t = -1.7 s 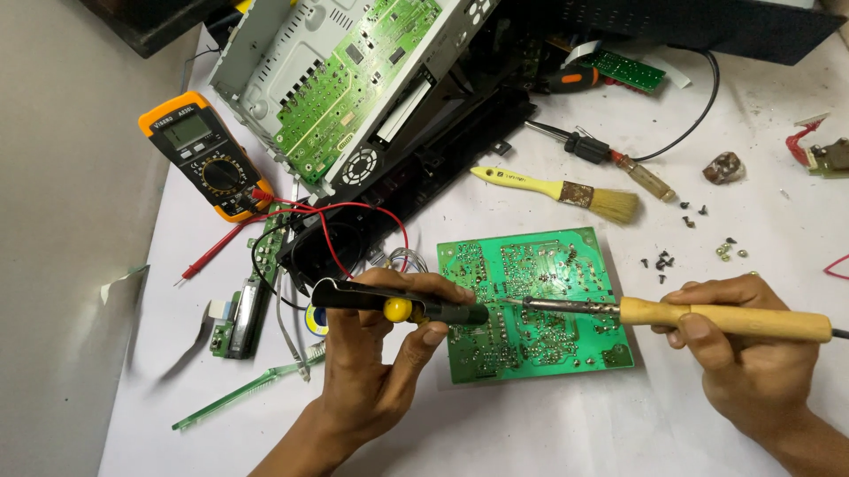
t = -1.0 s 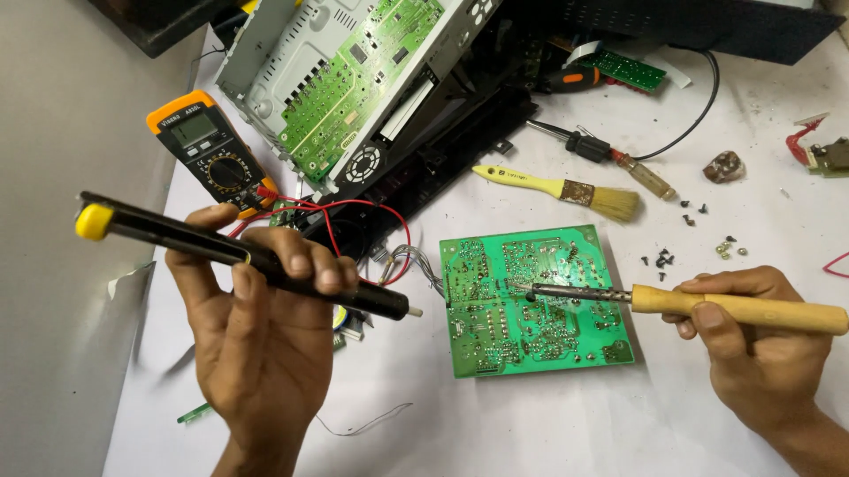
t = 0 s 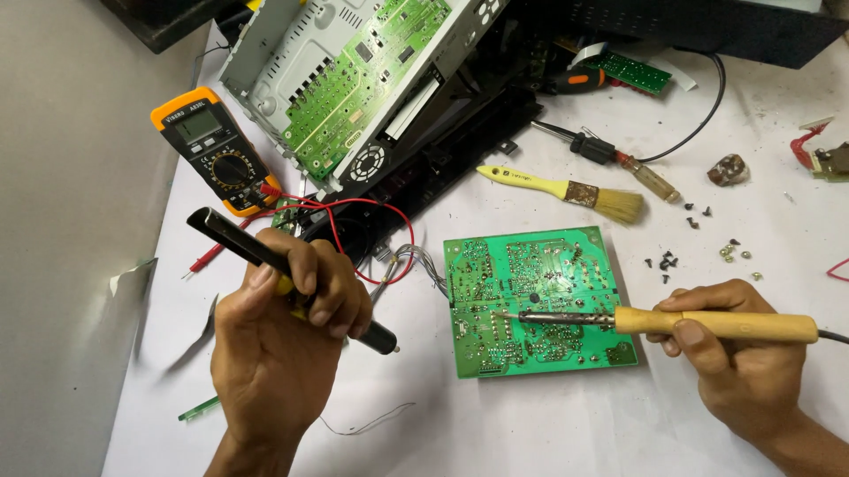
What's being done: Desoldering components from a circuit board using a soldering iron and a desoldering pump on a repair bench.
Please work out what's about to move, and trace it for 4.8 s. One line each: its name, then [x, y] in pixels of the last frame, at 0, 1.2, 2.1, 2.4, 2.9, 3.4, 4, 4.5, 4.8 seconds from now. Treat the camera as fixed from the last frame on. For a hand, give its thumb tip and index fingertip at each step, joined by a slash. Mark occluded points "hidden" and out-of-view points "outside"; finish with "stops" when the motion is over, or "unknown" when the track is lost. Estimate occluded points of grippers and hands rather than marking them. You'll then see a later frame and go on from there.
wooden-handled soldering iron: [659, 323] [656, 324] [658, 326] [655, 325] [656, 330] [747, 279] outside outside [737, 290]
black and yellow desoldering pump: [295, 282] [357, 270] [400, 292] [398, 290] [399, 289] [389, 293] [387, 294] [372, 287] [367, 282]
left hand: [275, 269]/[301, 291] [386, 290]/[360, 244] [436, 317]/[414, 256] [434, 317]/[413, 255] [434, 316]/[409, 253] [421, 318]/[396, 258] [420, 320]/[393, 260] [405, 309]/[373, 250] [403, 303]/[369, 246]

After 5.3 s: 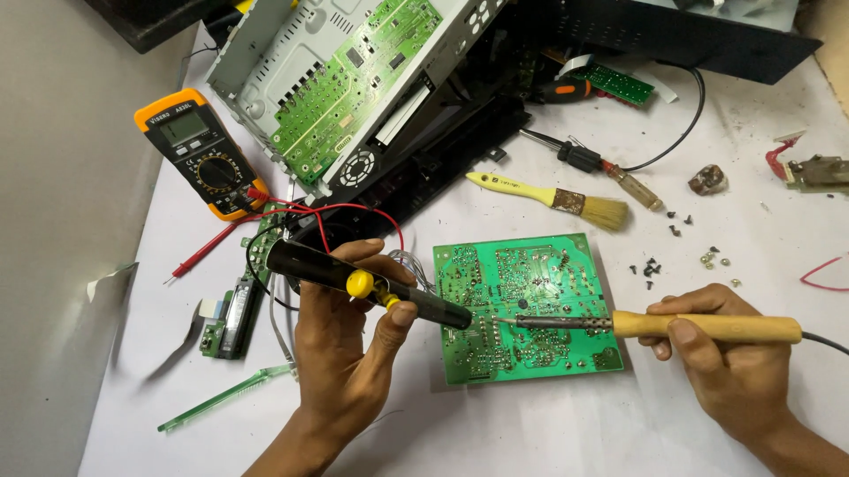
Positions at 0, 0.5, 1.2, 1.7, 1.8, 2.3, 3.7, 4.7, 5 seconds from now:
wooden-handled soldering iron: [650, 325] [640, 327] [634, 328] [634, 328] [634, 328] [635, 331] [634, 347] [801, 240] outside
right hand: [677, 318]/[663, 316] [665, 321]/[649, 316] [661, 322]/[644, 317] [661, 324]/[645, 318] [661, 324]/[646, 319] [659, 329]/[648, 320] [660, 354]/[645, 336] unknown

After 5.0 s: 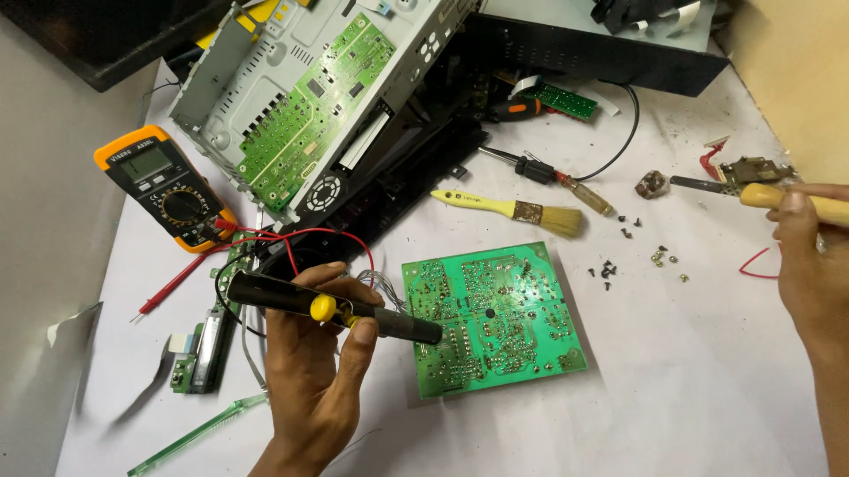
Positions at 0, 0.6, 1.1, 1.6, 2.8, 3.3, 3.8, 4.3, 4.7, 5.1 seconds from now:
wooden-handled soldering iron: [776, 200] [771, 197] [770, 199] [770, 198] [610, 324] [599, 320] [600, 324] [601, 327] stops
right hand: [803, 192]/[792, 190] [793, 191]/[786, 185] [794, 191]/[785, 186] [794, 193]/[785, 187] [629, 314]/[616, 312] [615, 311]/[604, 310] [619, 316]/[609, 313] [619, 322]/[610, 314] [620, 334]/[609, 317] [622, 341]/[609, 322]

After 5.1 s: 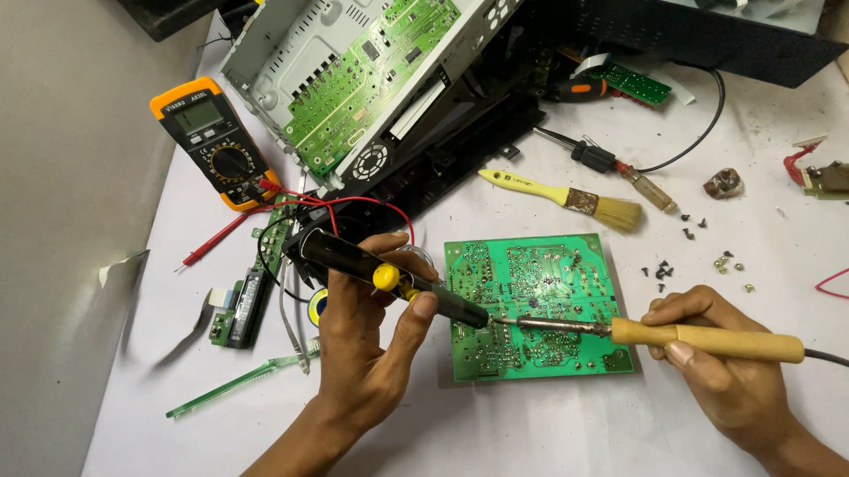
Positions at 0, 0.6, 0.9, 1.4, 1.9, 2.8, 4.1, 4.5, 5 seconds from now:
wooden-handled soldering iron: [649, 334] [647, 339] [647, 340] [651, 340] [651, 344] [652, 342] [655, 353] [655, 357] [655, 370]
black and yellow desoldering pump: [397, 281] [393, 282] [393, 282] [393, 281] [393, 282] [394, 282] [372, 272] stops
left hand: [425, 298]/[399, 243] [425, 298]/[399, 243] [425, 298]/[399, 243] [425, 297]/[399, 242] [426, 298]/[399, 242] [425, 297]/[401, 242] [400, 282]/[374, 231] [396, 275]/[374, 229] [398, 273]/[376, 228]
right hand: [669, 347]/[656, 325] [663, 336]/[657, 329] [667, 333]/[657, 330] [670, 334]/[662, 333] [668, 338]/[662, 335] [654, 349]/[664, 333] [653, 348]/[660, 341] [651, 355]/[662, 348] [654, 373]/[661, 357]

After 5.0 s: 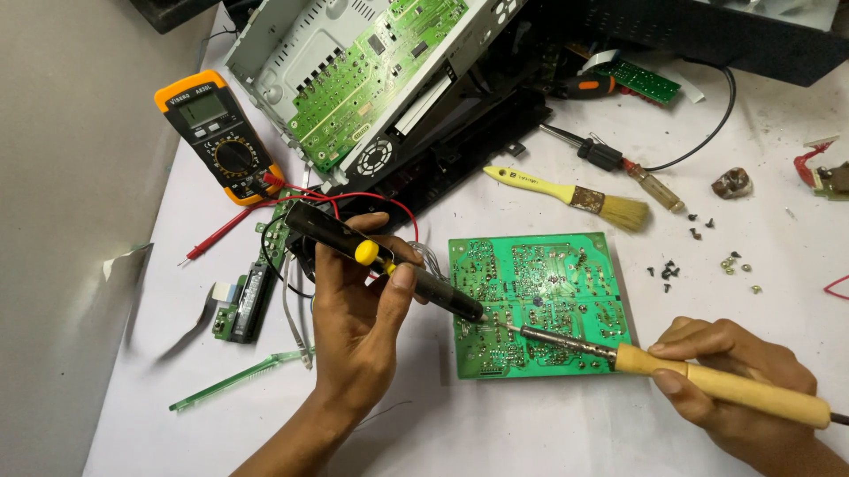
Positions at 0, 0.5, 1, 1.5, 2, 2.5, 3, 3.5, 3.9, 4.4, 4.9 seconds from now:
wooden-handled soldering iron: [662, 370] [685, 358] [730, 294] [741, 290] [763, 266] [756, 279] [737, 299] [707, 314] [711, 309] [711, 302] [690, 328]
black and yellow desoldering pump: [385, 264] [386, 259] [395, 257] [310, 249] [270, 427] outside stops
translucent green toothbrush: [256, 366] [256, 366] [256, 366] [256, 366] [256, 366] [258, 362] [227, 365] [438, 368] [497, 358] [432, 329] [436, 327]
left hand: [404, 269]/[383, 223] [403, 270]/[379, 221] [402, 271]/[377, 220] [338, 245]/[296, 190] [300, 370]/[202, 304] [280, 374]/[255, 348] [224, 376]/[213, 361] [425, 374]/[430, 352] [442, 389]/[480, 325] [401, 372]/[432, 305] [427, 368]/[429, 307]
right hand: [661, 373]/[668, 357] [684, 366]/[688, 344] [744, 282]/[744, 279] [772, 284]/[756, 277] [810, 258]/[782, 262] [801, 271]/[774, 273] [765, 298]/[754, 287] [742, 313]/[725, 303] [749, 300]/[729, 307] [750, 296]/[729, 309] [708, 349]/[711, 322]

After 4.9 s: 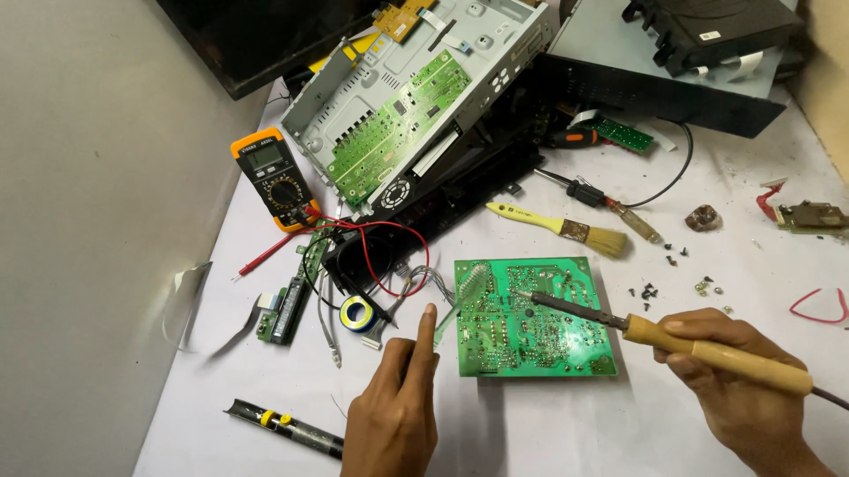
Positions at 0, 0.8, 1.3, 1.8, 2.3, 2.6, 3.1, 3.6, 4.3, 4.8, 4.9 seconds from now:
wooden-handled soldering iron: [659, 339] [636, 363] [629, 374] [614, 395] [626, 392] [674, 338] [677, 333] [678, 320] [703, 307] [708, 303] [709, 301]
translucent green toothbrush: [439, 330] [451, 343] [429, 338] [431, 352] [412, 341] [422, 332] [473, 337] [489, 348] [330, 331] [278, 364] [285, 371]
left hand: [431, 366]/[433, 312] [414, 386]/[438, 320] [415, 369]/[423, 315] [406, 394]/[422, 326] [402, 371]/[405, 319] [416, 359]/[419, 307] [453, 371]/[462, 318] [436, 375]/[475, 324] [331, 360]/[321, 311] [270, 378]/[272, 343] [284, 394]/[287, 363]
right hand: [674, 357]/[676, 334] [644, 387]/[647, 372] [651, 394]/[638, 393] [668, 418]/[618, 414] [667, 414]/[632, 406] [694, 344]/[689, 330] [708, 334]/[691, 330] [712, 304]/[707, 328] [734, 292]/[719, 310] [739, 288]/[721, 307] [743, 287]/[724, 305]

